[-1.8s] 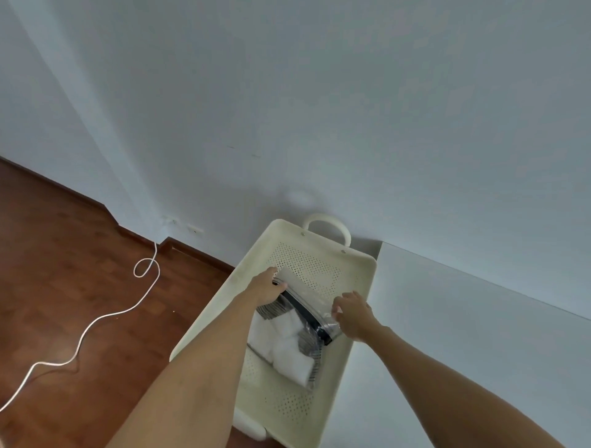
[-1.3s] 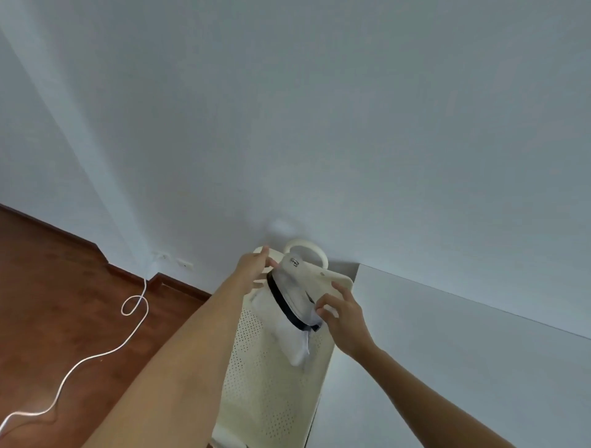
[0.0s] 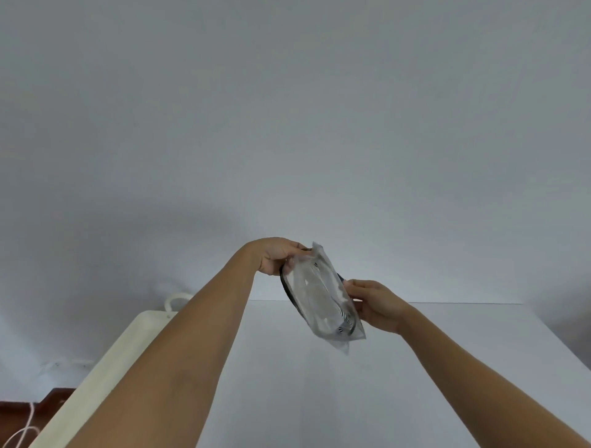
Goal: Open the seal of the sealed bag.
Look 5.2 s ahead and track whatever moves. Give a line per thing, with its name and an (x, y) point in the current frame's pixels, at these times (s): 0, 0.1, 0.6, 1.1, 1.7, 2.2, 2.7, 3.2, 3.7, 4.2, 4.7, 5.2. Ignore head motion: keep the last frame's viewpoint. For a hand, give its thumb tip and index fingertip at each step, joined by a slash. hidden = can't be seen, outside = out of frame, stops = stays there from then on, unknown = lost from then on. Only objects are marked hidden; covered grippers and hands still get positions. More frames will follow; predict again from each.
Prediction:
clear zip bag with black stripes and white pads inside: (322, 297) (323, 292) (328, 281) (325, 276) (326, 256) (318, 258) (326, 258) (334, 261) (331, 246) (350, 267) (333, 263) (351, 265)
left hand: (314, 259)/(310, 258) (309, 260)/(307, 255) (303, 244)/(300, 240) (325, 247)/(324, 245) (317, 229)/(312, 232) (330, 230)/(323, 234) (328, 220)/(318, 227) (339, 225)/(340, 226) (331, 201)/(333, 208) (339, 221)/(335, 223) (328, 213)/(322, 218) (338, 232)/(338, 226)
right hand: (340, 285)/(334, 294) (345, 279)/(345, 288) (353, 254)/(354, 258) (337, 245)/(340, 253) (359, 248)/(362, 249) (344, 230)/(349, 237) (351, 245)/(357, 247) (348, 225)/(354, 225) (362, 226)/(366, 233) (362, 231)/(367, 233) (358, 229)/(362, 240) (356, 231)/(366, 233)

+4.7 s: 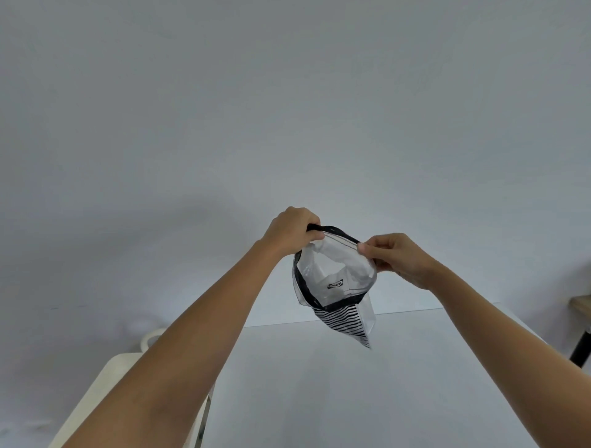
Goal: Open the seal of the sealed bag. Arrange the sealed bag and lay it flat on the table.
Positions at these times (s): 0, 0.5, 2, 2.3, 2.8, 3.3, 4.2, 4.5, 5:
clear zip bag with black stripes and white pads inside: (337, 286) (354, 287) (338, 291) (337, 284) (389, 296) (365, 288) (343, 281) (344, 260) (339, 261)
left hand: (322, 234)/(315, 238) (333, 252)/(332, 246) (322, 243)/(320, 248) (311, 237)/(314, 244) (348, 257)/(344, 266) (320, 276)/(308, 280) (336, 227)/(338, 229) (311, 208)/(312, 209) (283, 208)/(281, 208)
right hand: (356, 248)/(359, 259) (352, 250)/(363, 251) (376, 245)/(376, 247) (377, 243)/(370, 239) (362, 237)/(371, 238) (366, 227)/(364, 223) (341, 208)/(345, 202) (391, 202)/(386, 209) (367, 251)/(364, 249)

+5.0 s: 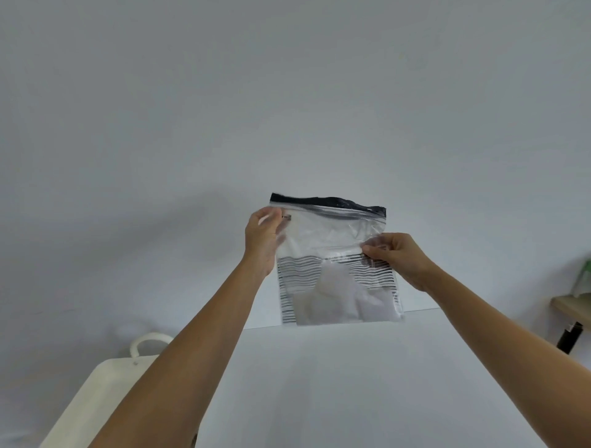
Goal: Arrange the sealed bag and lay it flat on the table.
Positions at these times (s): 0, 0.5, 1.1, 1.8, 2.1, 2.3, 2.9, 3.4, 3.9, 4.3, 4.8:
clear zip bag with black stripes and white pads inside: (336, 262) (325, 288) (320, 282) (328, 286) (318, 282) (319, 280) (322, 281) (323, 281) (322, 290) (321, 291) (324, 297)
left hand: (281, 210)/(279, 210) (327, 224)/(324, 233) (317, 210)/(316, 218) (285, 259)/(282, 255) (267, 247)/(265, 246) (268, 241)/(264, 241) (276, 237)/(274, 240) (278, 237)/(274, 242) (287, 245)/(281, 251) (301, 250)/(292, 253) (304, 252)/(294, 256)
right hand: (363, 252)/(361, 251) (334, 262)/(333, 262) (337, 266)/(336, 263) (361, 230)/(360, 229) (371, 242)/(372, 241) (372, 237)/(373, 237) (372, 236)/(375, 239) (370, 238)/(377, 243) (361, 246)/(366, 252) (358, 245)/(363, 252) (357, 254)/(361, 257)

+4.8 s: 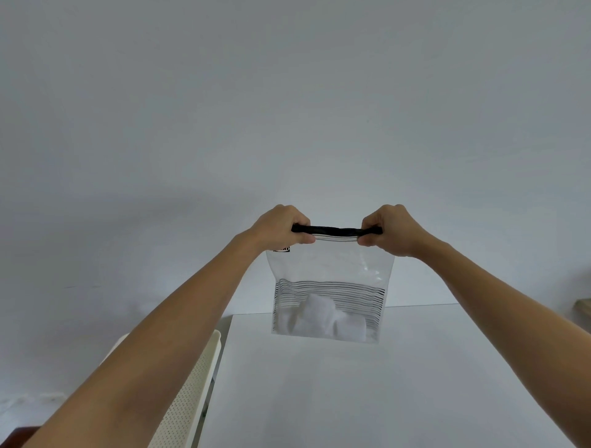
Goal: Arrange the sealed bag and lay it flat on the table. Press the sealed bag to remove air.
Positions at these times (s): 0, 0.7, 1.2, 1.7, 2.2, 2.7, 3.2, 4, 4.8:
clear zip bag with black stripes and white pads inside: (329, 283) (332, 286) (333, 292) (339, 328) (345, 394) (344, 421) (338, 426) (341, 435) (341, 435)
left hand: (312, 239)/(301, 242) (323, 242)/(314, 246) (332, 255)/(322, 257) (297, 304)/(293, 305) (292, 361)/(292, 358) (292, 369)/(286, 363) (331, 428)/(314, 401) (333, 437)/(319, 411) (334, 438)/(319, 415)
right hand: (363, 242)/(368, 245) (358, 244)/(359, 248) (356, 252)/(359, 256) (383, 297)/(389, 300) (384, 346)/(387, 348) (373, 358)/(378, 349) (354, 424)/(368, 397) (352, 432)/(361, 405) (353, 434)/(360, 406)

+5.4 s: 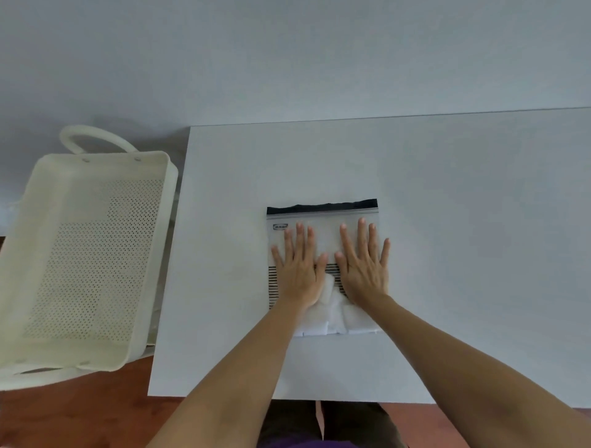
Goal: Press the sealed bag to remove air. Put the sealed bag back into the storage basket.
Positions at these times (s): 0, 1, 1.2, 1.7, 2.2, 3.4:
clear zip bag with black stripes and white pads inside: (325, 266) (325, 266) (325, 266) (330, 273) (296, 241) (110, 255)
left hand: (321, 253)/(306, 227) (324, 255)/(313, 229) (323, 256)/(312, 228) (276, 290)/(286, 274) (236, 270)/(244, 248) (43, 278)/(57, 247)
right hand: (341, 251)/(348, 224) (340, 250)/(346, 225) (339, 251)/(344, 226) (384, 271)/(373, 255) (349, 241)/(338, 228) (134, 258)/(136, 254)

